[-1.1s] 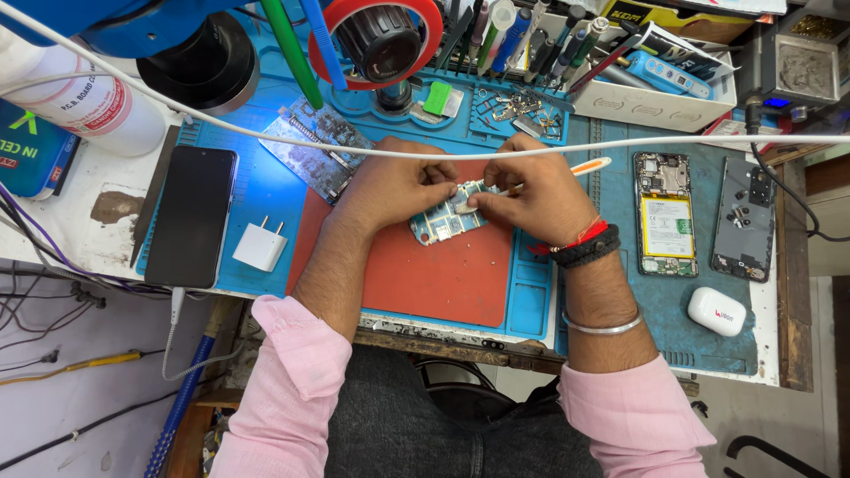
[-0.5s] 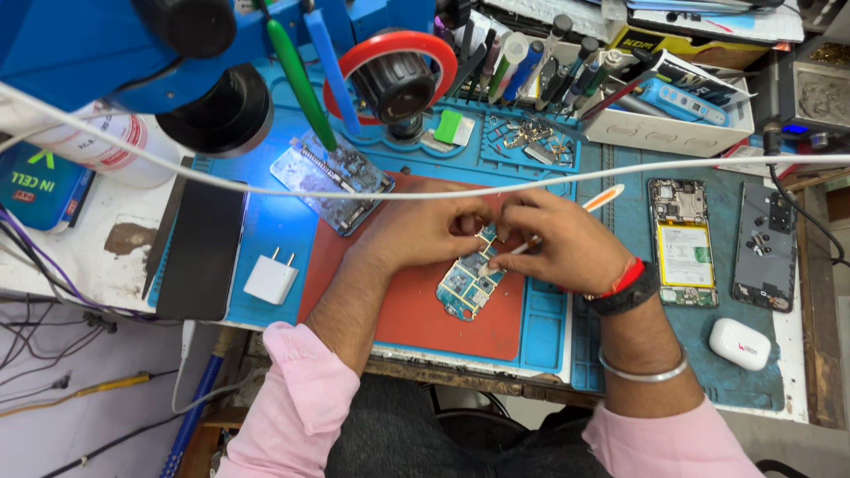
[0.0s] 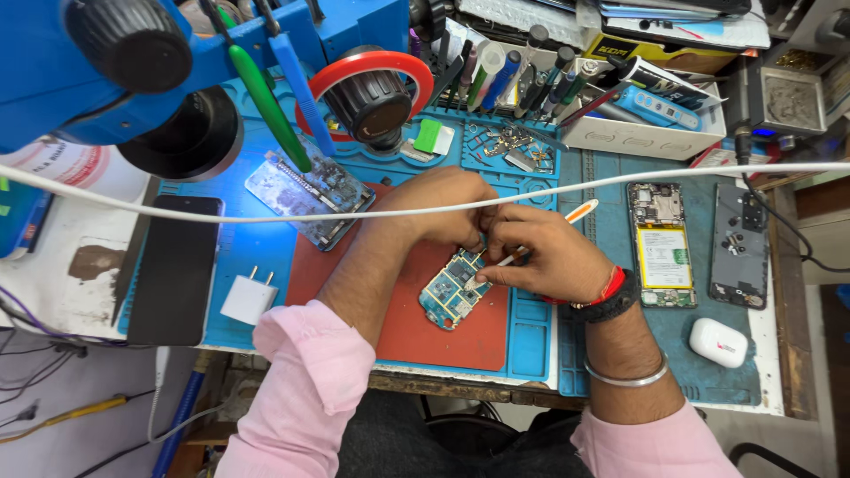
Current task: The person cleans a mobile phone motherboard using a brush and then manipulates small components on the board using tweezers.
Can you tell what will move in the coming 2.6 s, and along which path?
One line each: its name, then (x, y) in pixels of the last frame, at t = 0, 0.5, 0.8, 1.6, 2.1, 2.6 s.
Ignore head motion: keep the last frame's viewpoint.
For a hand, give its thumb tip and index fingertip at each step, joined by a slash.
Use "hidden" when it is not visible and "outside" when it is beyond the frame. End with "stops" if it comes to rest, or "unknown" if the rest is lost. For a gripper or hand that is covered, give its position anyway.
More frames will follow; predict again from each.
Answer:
small teal phone motherboard: (454, 288) (451, 298) (450, 301) stops
white and orange toothbrush: (572, 216) (559, 222) (562, 226) (574, 230) (564, 238) (558, 238)
right hand: (482, 283)/(502, 265) (476, 299)/(498, 280) (473, 299)/(497, 279) (477, 303)/(494, 285) stops

